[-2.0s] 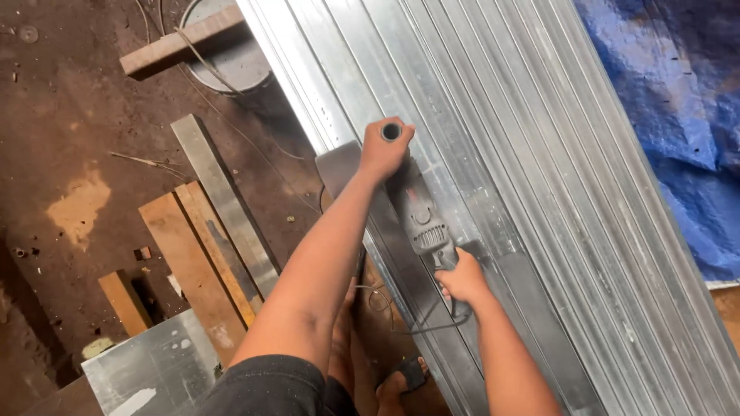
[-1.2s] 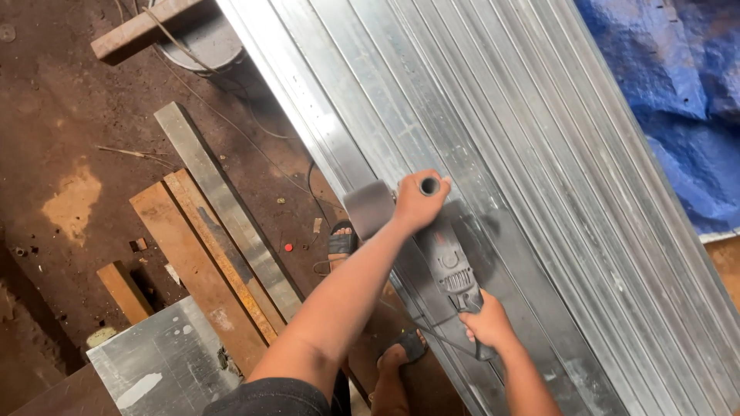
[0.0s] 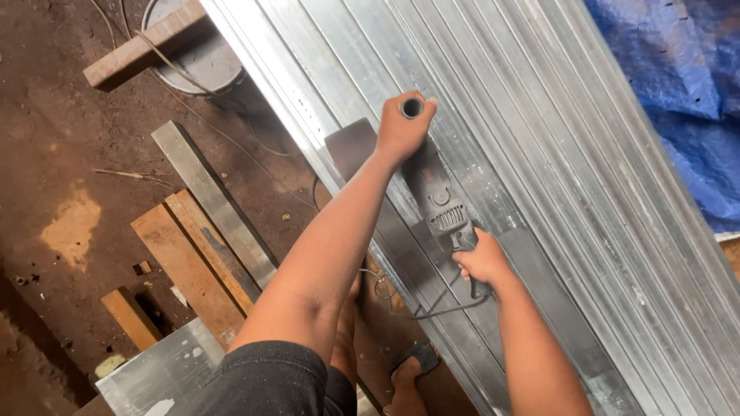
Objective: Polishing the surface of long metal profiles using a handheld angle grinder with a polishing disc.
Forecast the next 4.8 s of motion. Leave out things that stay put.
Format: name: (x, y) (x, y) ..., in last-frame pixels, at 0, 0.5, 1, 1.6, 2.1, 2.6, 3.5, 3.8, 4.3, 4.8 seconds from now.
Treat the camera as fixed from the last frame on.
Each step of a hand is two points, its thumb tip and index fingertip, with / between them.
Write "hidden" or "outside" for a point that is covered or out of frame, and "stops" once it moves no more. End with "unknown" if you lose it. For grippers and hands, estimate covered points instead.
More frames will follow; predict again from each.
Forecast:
grey corded angle grinder: (436, 192) (495, 270) (541, 332) (480, 201) (479, 199) (523, 294) (468, 192) (477, 188) (539, 285) (602, 342)
left hand: (435, 105)/(427, 117) (493, 194)/(484, 208) (547, 265)/(532, 282) (478, 117)/(474, 128) (473, 111)/(467, 129) (520, 226)/(511, 245) (468, 105)/(460, 117) (474, 92)/(461, 115) (554, 212)/(539, 232) (622, 276)/(608, 294)
right hand: (459, 257)/(461, 252) (519, 330)/(520, 326) (558, 389)/(560, 380) (503, 268)/(502, 260) (507, 261)/(505, 253) (546, 350)/(539, 334) (489, 257)/(488, 248) (497, 251)/(495, 244) (553, 342)/(551, 334) (614, 397)/(611, 387)

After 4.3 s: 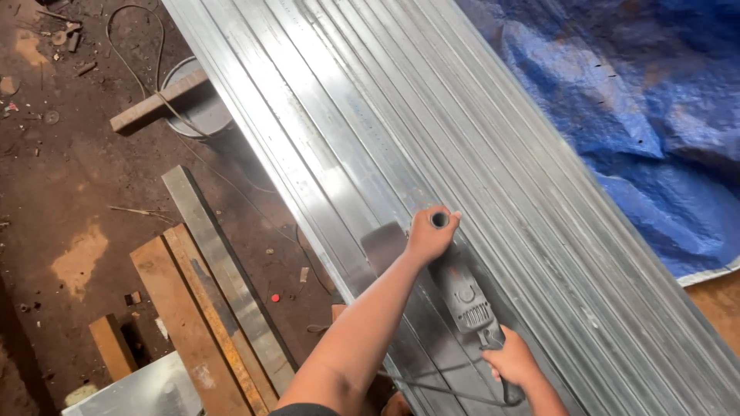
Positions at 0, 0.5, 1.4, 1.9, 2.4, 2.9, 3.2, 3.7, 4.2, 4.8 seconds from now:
grey corded angle grinder: (461, 288) (529, 348) (420, 189) (443, 225) (501, 297) (461, 227) (421, 177) (437, 197) (507, 292) (468, 228)
left hand: (458, 213)/(445, 230) (526, 271)/(513, 288) (405, 116)/(401, 129) (437, 153)/(432, 164) (501, 219)/(489, 234) (456, 154)/(454, 165) (409, 103)/(405, 116) (426, 124)/(422, 135) (507, 217)/(490, 233) (466, 155)/(455, 169)
right hand: (488, 354)/(487, 346) outside/(557, 410) (451, 253)/(452, 242) (471, 287)/(474, 277) (528, 364)/(531, 362) (485, 292)/(487, 280) (448, 240)/(452, 228) (467, 261)/(468, 250) (535, 358)/(534, 353) (493, 293)/(493, 288)

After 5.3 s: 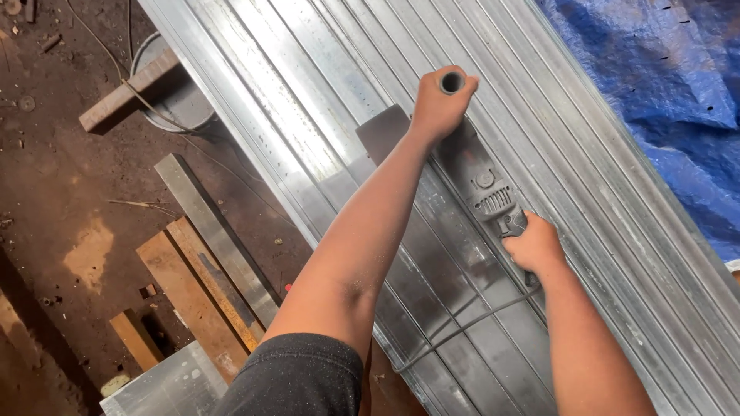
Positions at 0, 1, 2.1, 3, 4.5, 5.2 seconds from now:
grey corded angle grinder: (480, 173) (612, 346) (453, 192) (376, 258) (350, 236) (266, 114)
left hand: (476, 80)/(467, 96) (631, 274)/(611, 294) (440, 99)/(423, 118) (344, 181)/(340, 198) (320, 149)/(312, 166) (235, 18)/(234, 32)
right hand: (512, 246)/(512, 231) (637, 413)/(629, 397) (486, 262)/(486, 253) (419, 322)/(436, 291) (396, 305)/(403, 299) (303, 187)/(318, 176)

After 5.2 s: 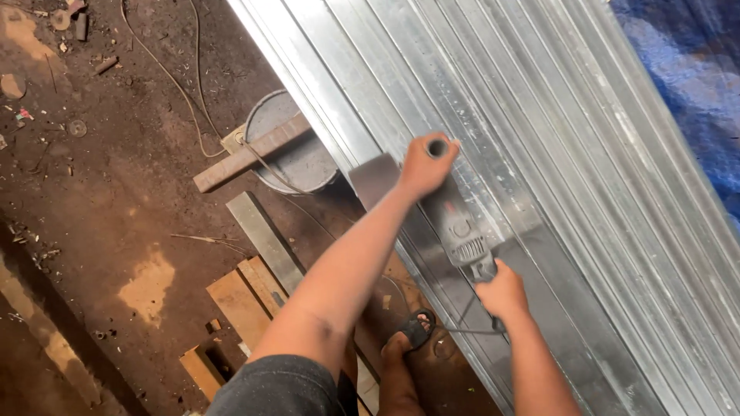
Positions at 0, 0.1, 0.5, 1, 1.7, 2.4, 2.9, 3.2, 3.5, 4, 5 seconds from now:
grey corded angle grinder: (457, 223) (440, 200) (427, 171) (489, 272) (537, 335) (414, 169) (429, 184) (505, 266) (569, 320) (547, 270) (543, 268)
left hand: (456, 145)/(451, 157) (434, 117)/(430, 130) (417, 86)/(411, 97) (485, 207)/(478, 214) (544, 268)/(530, 285) (394, 86)/(391, 98) (408, 104)/(405, 116) (507, 193)/(499, 206) (587, 251)/(574, 263) (552, 196)/(545, 208) (548, 200)/(543, 208)
right hand: (480, 286)/(483, 270) (465, 264)/(468, 248) (457, 236)/(461, 220) (514, 334)/(516, 316) (559, 394)/(557, 388) (444, 232)/(451, 212) (463, 246)/(467, 230) (529, 328)/(528, 311) (588, 382)/(584, 372) (572, 336)/(569, 314) (568, 332)/(565, 313)

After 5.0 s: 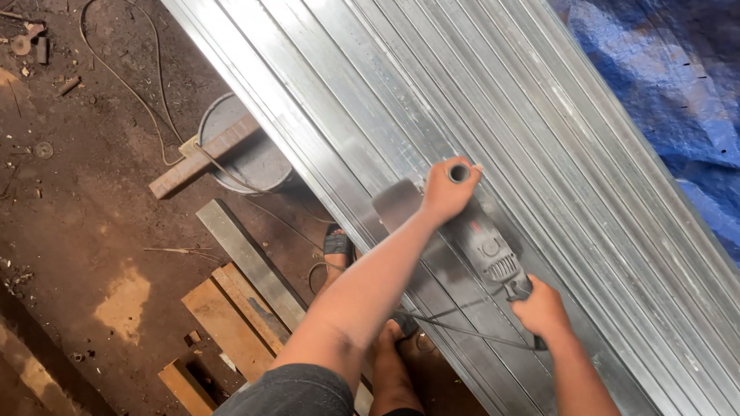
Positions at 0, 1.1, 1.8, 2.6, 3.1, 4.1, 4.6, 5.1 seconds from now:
grey corded angle grinder: (484, 243) (452, 194) (418, 149) (544, 289) (485, 235) (457, 123) (535, 222) (578, 272)
left hand: (477, 172)/(473, 181) (440, 114)/(436, 125) (399, 64)/(393, 76) (545, 216)/(532, 235) (476, 157)/(468, 174) (447, 31)/(443, 44) (533, 146)/(524, 158) (584, 200)/(573, 217)
right hand: (517, 305)/(516, 287) (485, 257)/(489, 239) (453, 213)/(455, 198) (568, 350)/(563, 334) (517, 294)/(511, 285) (490, 190)/(491, 179) (561, 289)/(561, 273) (600, 332)/(596, 326)

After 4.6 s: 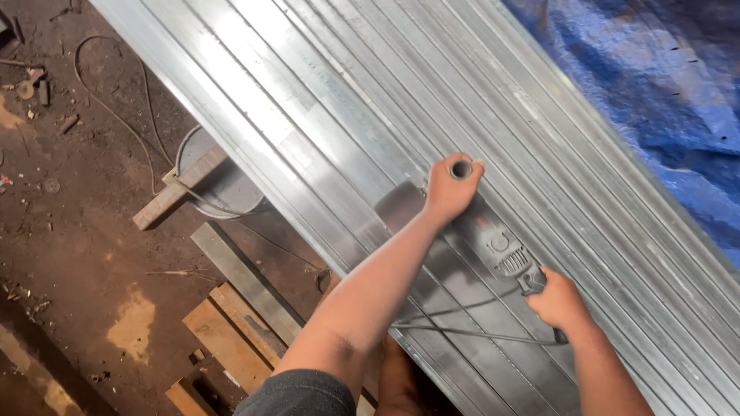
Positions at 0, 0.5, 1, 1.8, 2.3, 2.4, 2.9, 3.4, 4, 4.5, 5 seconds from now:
grey corded angle grinder: (494, 237) (542, 287) (444, 163) (452, 146) (545, 258) (563, 273) (563, 257) (468, 149) (380, 87) (428, 206) (333, 207)
left hand: (479, 161)/(472, 174) (534, 214)/(524, 233) (430, 72)/(416, 93) (429, 59)/(426, 78) (544, 186)/(534, 197) (568, 199)/(552, 218) (567, 181)/(557, 195) (455, 58)/(450, 76) outside/(335, 5) (402, 120)/(393, 140) (299, 126)/(287, 146)
right hand: (529, 304)/(531, 286) (574, 348)/(571, 340) (482, 226)/(481, 220) (493, 211)/(493, 198) (571, 326)/(574, 299) (591, 337)/(586, 328) (588, 328)/(584, 309) (502, 218)/(504, 199) (428, 154)/(427, 148) (473, 268)/(478, 261) (382, 265)/(381, 262)

